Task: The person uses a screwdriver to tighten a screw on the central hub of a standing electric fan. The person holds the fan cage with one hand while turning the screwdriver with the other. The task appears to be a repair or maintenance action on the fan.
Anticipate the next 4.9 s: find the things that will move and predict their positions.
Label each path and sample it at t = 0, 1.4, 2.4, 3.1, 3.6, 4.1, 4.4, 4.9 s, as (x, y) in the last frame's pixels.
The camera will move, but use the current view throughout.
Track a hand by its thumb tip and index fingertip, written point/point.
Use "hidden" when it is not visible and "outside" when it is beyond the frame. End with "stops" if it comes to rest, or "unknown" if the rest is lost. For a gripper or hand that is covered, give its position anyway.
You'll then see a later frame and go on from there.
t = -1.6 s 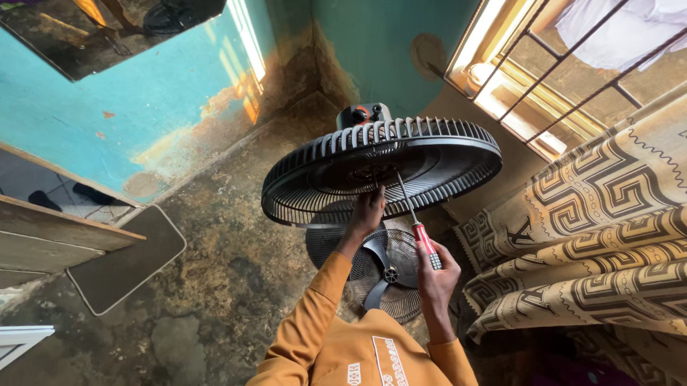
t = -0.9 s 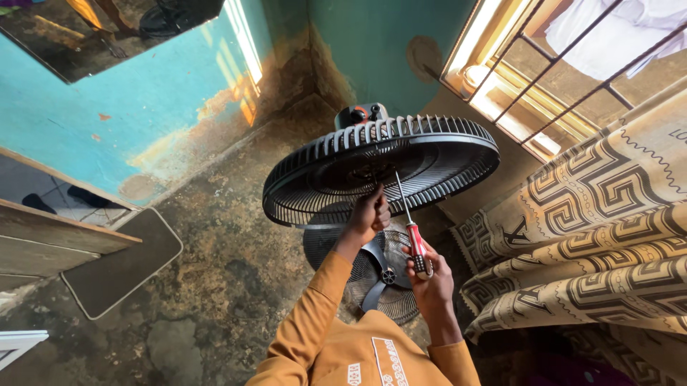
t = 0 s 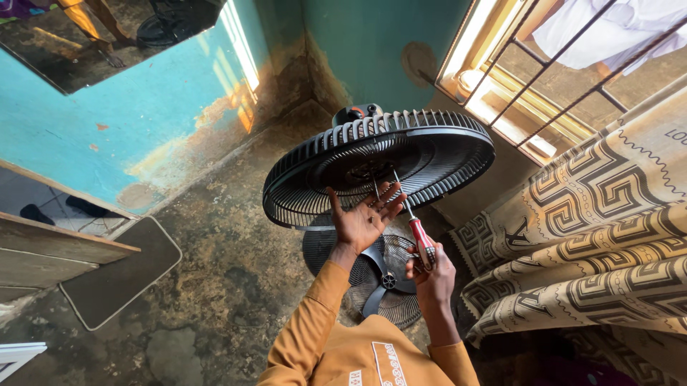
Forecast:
right hand: (433, 246)/(424, 233) (430, 242)/(419, 231) (422, 241)/(424, 232) (434, 240)/(420, 238) (422, 249)/(428, 234) (418, 253)/(431, 236) (432, 248)/(426, 237) (433, 249)/(427, 235)

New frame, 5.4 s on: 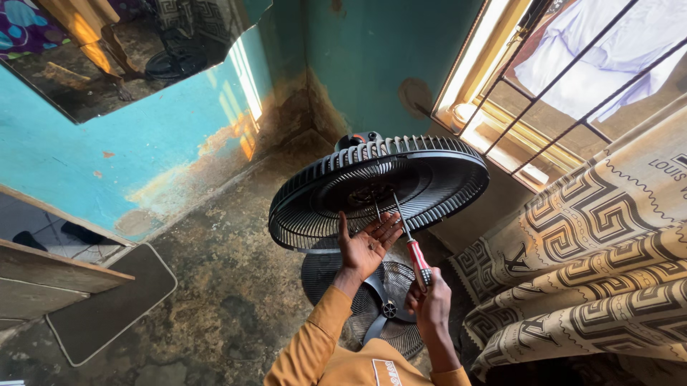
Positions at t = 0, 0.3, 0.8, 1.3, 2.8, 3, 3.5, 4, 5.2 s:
left hand: (337, 213)/(387, 216) (337, 213)/(386, 214) (336, 213)/(385, 216) (337, 213)/(385, 215) (338, 213)/(384, 216) (337, 216)/(384, 218) (335, 218)/(380, 220) (351, 217)/(380, 219) (384, 201)/(399, 200)
right hand: (436, 269)/(417, 269) (417, 272)/(428, 259) (434, 269)/(426, 257) (427, 270)/(426, 256) (414, 274)/(416, 254) (410, 271)/(420, 256) (413, 270)/(414, 254) (415, 270)/(424, 255) (423, 272)/(414, 260)

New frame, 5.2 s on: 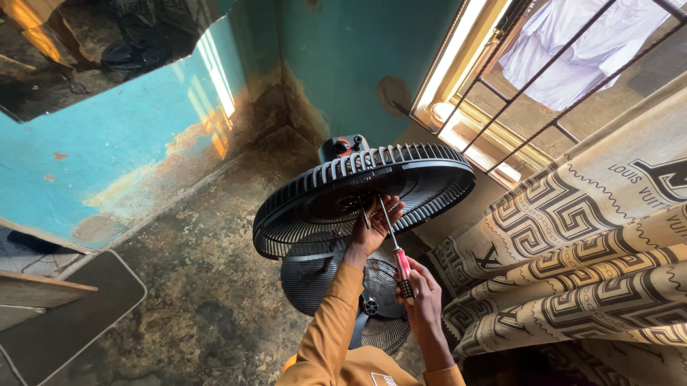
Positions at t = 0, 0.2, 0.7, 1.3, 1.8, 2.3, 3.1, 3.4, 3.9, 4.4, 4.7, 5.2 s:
right hand: (414, 270)/(404, 258) (400, 278)/(412, 260) (407, 271)/(400, 261) (411, 270)/(402, 267) (409, 273)/(409, 259) (411, 270)/(401, 269) (414, 271)/(407, 267) (403, 273)/(408, 260) (400, 276)/(404, 262) (393, 279)/(407, 259) (409, 270)/(396, 262) (424, 271)/(403, 261)

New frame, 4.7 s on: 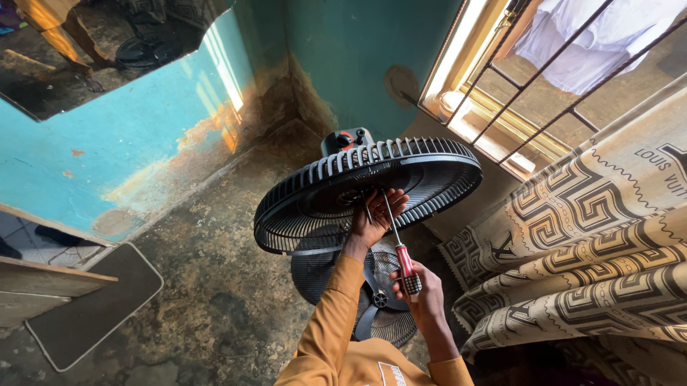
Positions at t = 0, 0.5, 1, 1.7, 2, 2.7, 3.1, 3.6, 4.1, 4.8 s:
left hand: (373, 190)/(391, 191) (373, 190)/(390, 191) (374, 188)/(391, 189) (372, 189)/(389, 191) (374, 193)/(389, 193) (375, 197)/(391, 197) (373, 201)/(391, 207) (365, 215)/(375, 219) (362, 217)/(375, 222) (361, 210)/(370, 221)
right hand: (413, 265)/(400, 258) (428, 267)/(408, 256) (411, 272)/(412, 253) (405, 273)/(411, 253) (423, 265)/(411, 259) (414, 271)/(416, 261) (414, 274)/(414, 262) (409, 279)/(413, 259) (409, 274)/(409, 262) (408, 275)/(401, 269)

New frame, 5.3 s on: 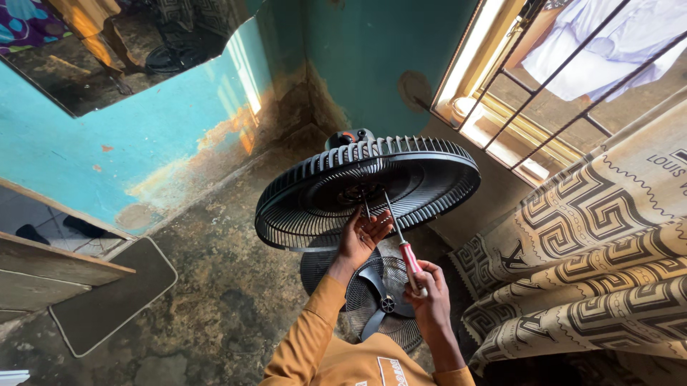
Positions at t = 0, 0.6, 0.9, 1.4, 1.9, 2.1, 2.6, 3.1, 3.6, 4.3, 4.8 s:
left hand: (358, 207)/(370, 220) (356, 200)/(378, 203) (359, 194)/(387, 194) (361, 192)/(387, 189) (359, 192)/(386, 188) (360, 191)/(385, 189) (363, 193)/(392, 192) (360, 192)/(389, 189) stops
right hand: (418, 273)/(418, 263) (422, 271)/(420, 257) (413, 271)/(427, 256) (408, 274)/(418, 266) (407, 278)/(415, 263) (401, 280)/(413, 265) (419, 277)/(426, 264) (418, 274)/(429, 262) (435, 272)/(436, 259) (417, 278)/(419, 268) (415, 281)/(417, 272)

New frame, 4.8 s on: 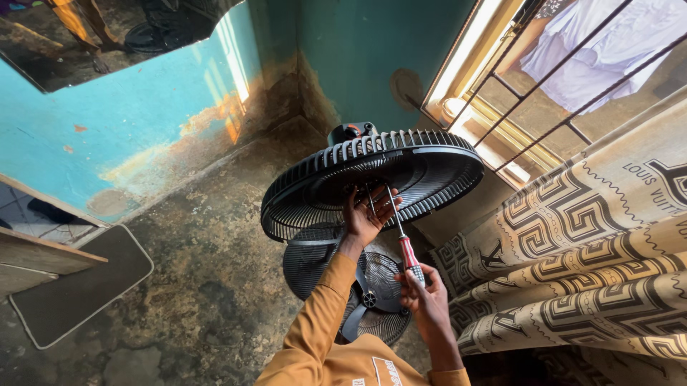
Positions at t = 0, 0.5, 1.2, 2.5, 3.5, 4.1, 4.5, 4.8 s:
left hand: (353, 188)/(385, 186) (356, 187)/(387, 186) (357, 188)/(388, 189) (360, 189)/(388, 189) (363, 192)/(389, 193) (376, 198)/(383, 199) (351, 225)/(358, 226) (332, 244)/(337, 250)
right hand: (411, 275)/(412, 267) (412, 275)/(415, 260) (406, 277)/(408, 263) (424, 269)/(419, 263) (418, 273)/(424, 268) (416, 280)/(423, 275) (420, 302)/(415, 292) (417, 303)/(411, 293)

